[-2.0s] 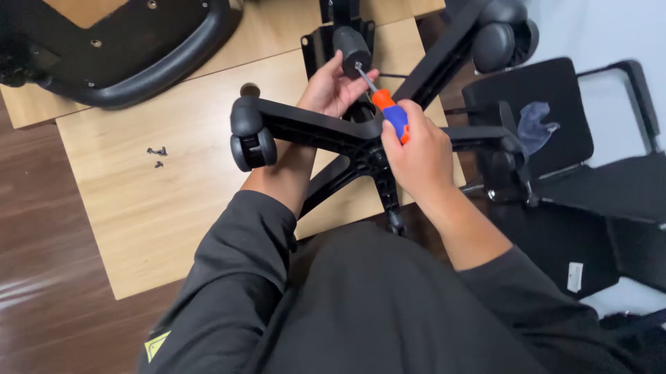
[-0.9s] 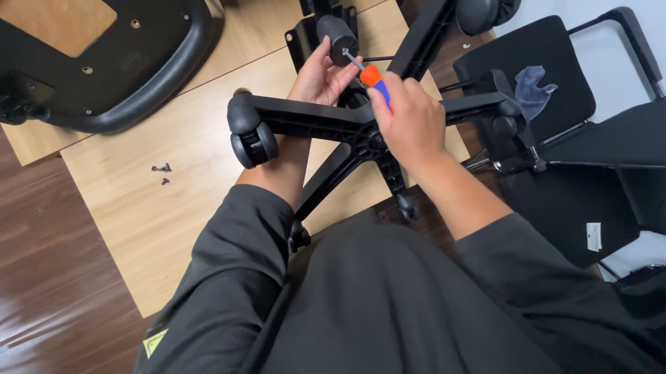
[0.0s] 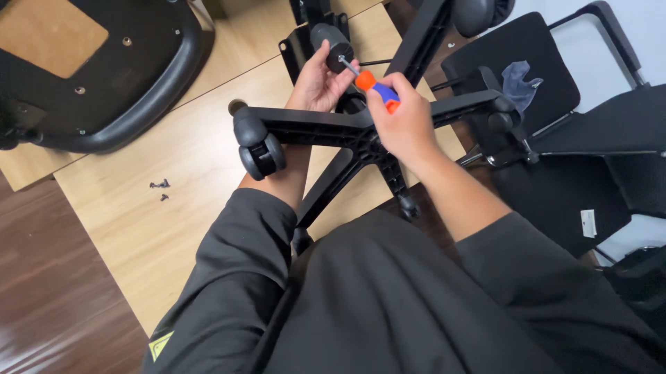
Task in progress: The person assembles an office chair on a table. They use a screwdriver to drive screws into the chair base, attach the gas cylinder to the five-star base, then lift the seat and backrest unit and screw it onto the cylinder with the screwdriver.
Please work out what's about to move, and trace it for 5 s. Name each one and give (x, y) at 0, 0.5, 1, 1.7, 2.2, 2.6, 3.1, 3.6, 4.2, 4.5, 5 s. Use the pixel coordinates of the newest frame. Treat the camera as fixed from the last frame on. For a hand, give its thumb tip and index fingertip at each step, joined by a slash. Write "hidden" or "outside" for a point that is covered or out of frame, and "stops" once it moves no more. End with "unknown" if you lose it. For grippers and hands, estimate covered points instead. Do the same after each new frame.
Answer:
left hand: (324, 41)/(342, 52) (325, 41)/(346, 52) (339, 42)/(347, 51) (340, 51)/(351, 53) stops
right hand: (371, 90)/(382, 88) (366, 107)/(380, 73) (359, 101)/(385, 79) (383, 90)/(400, 72) (377, 96)/(399, 59) (370, 94)/(389, 73) (372, 91)/(389, 69) (368, 97)/(384, 75) (372, 95)/(384, 75) (375, 96)/(385, 74) (368, 98)/(386, 70)

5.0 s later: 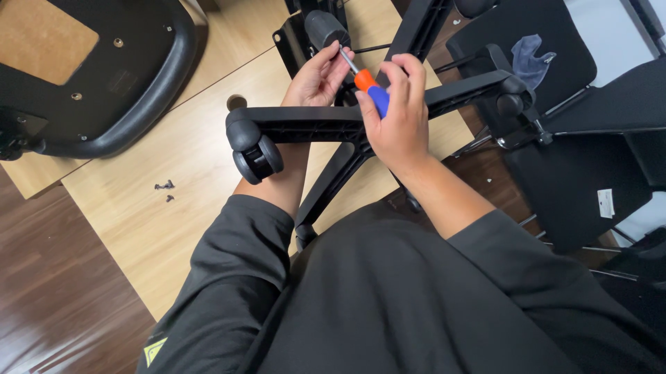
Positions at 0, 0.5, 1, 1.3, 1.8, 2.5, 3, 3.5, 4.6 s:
left hand: (332, 44)/(340, 48) (332, 44)/(340, 48) (334, 45)/(342, 47) (334, 43)/(342, 45) (335, 45)/(342, 46) (339, 48)/(350, 44) (338, 42)/(350, 41) (340, 45)/(352, 42) (340, 48)/(356, 42)
right hand: (364, 95)/(382, 65) (369, 95)/(381, 71) (369, 98)/(372, 76) (365, 113)/(365, 95) (373, 95)/(386, 70) (373, 98)/(387, 73) stops

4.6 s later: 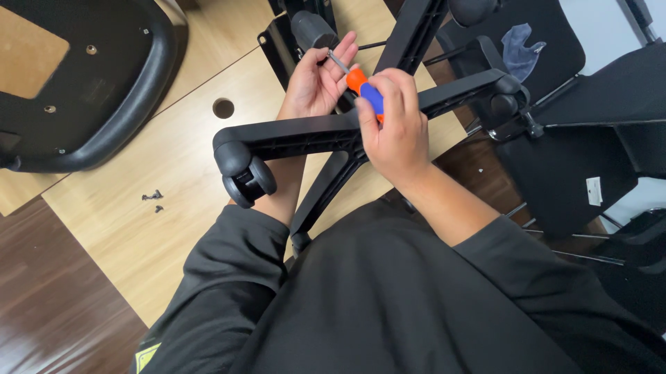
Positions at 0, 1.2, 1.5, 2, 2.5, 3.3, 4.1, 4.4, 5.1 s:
orange and blue screwdriver: (360, 84) (365, 81) (367, 83) (365, 83) (369, 87) (370, 98) (371, 97) (360, 109) (109, 190)
small silver screw: (330, 53) (330, 55) (330, 57) (329, 57) (329, 57) (328, 53) (332, 56) (286, 100) (214, 169)
left hand: (324, 50)/(339, 42) (321, 46)/(333, 52) (324, 49)/(334, 52) (323, 52)/(335, 51) (325, 55)/(342, 49) (325, 55)/(342, 47) (325, 50)/(343, 57) (283, 69)/(299, 70) (188, 199)/(181, 194)
right hand: (361, 104)/(372, 81) (360, 98)/(377, 64) (364, 99)/(381, 67) (364, 105)/(377, 71) (371, 105)/(384, 76) (370, 119)/(383, 94) (376, 123)/(381, 99) (387, 131)/(391, 121) (214, 114)/(211, 111)

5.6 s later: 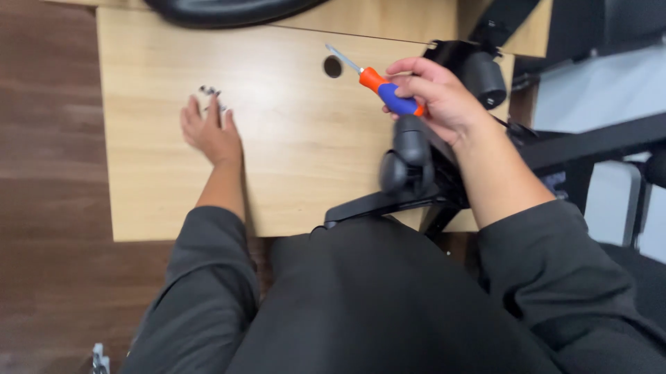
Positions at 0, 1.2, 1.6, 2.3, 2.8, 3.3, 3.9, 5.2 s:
orange and blue screwdriver: (379, 84) outside (509, 56) (551, 81) stops
black cylindrical tension knob: (484, 81) (507, 66) (486, 58) (491, 68) (485, 73) (482, 76) (478, 78) (478, 81)
left hand: (229, 114)/(216, 98) (498, 95)/(520, 54) (472, 62)/(459, 51) (521, 52)/(499, 83) (520, 61)/(498, 80) (506, 52)/(497, 75) (505, 59)/(499, 78) (518, 63)/(497, 83)
right hand: (402, 92)/(393, 74) (645, 85)/(642, 79) (480, 69)/(486, 62) (522, 2)/(505, 6) (475, 35)/(475, 30) (473, 35)/(475, 31) (477, 31)/(480, 31) (474, 36)/(475, 31)

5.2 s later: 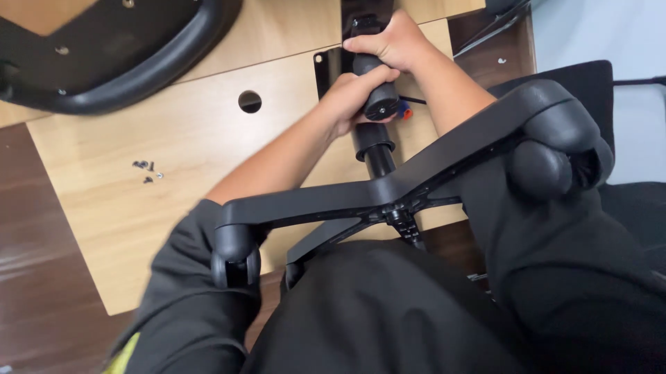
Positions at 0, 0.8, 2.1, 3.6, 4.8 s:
black cylindrical tension knob: (377, 91) (375, 89) hidden (378, 105) hidden
left hand: (395, 72)/(392, 91) (270, 65)/(273, 71) (397, 79)/(394, 89) (386, 81)/(390, 88) (392, 89)/(379, 94)
right hand: (351, 48)/(358, 37) (349, 52)/(358, 43) (351, 55)/(357, 46) (353, 61)/(357, 54) (353, 60)/(360, 57)

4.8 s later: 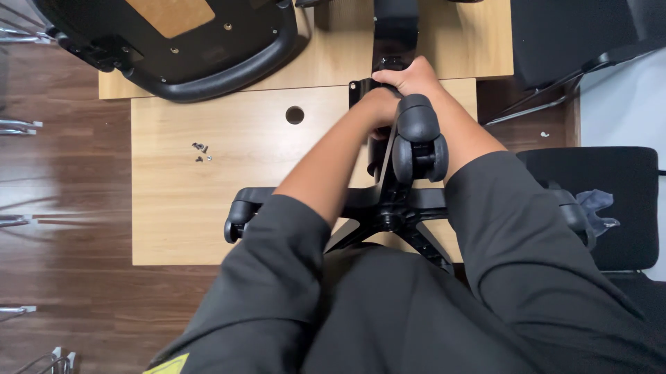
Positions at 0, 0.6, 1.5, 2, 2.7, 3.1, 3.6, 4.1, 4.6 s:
left hand: (408, 108)/(398, 112) (403, 105)/(380, 99) (396, 100)/(399, 117) (384, 94)/(396, 108) (386, 87)/(398, 102) (380, 86)/(396, 101) (384, 87)/(399, 105) stops

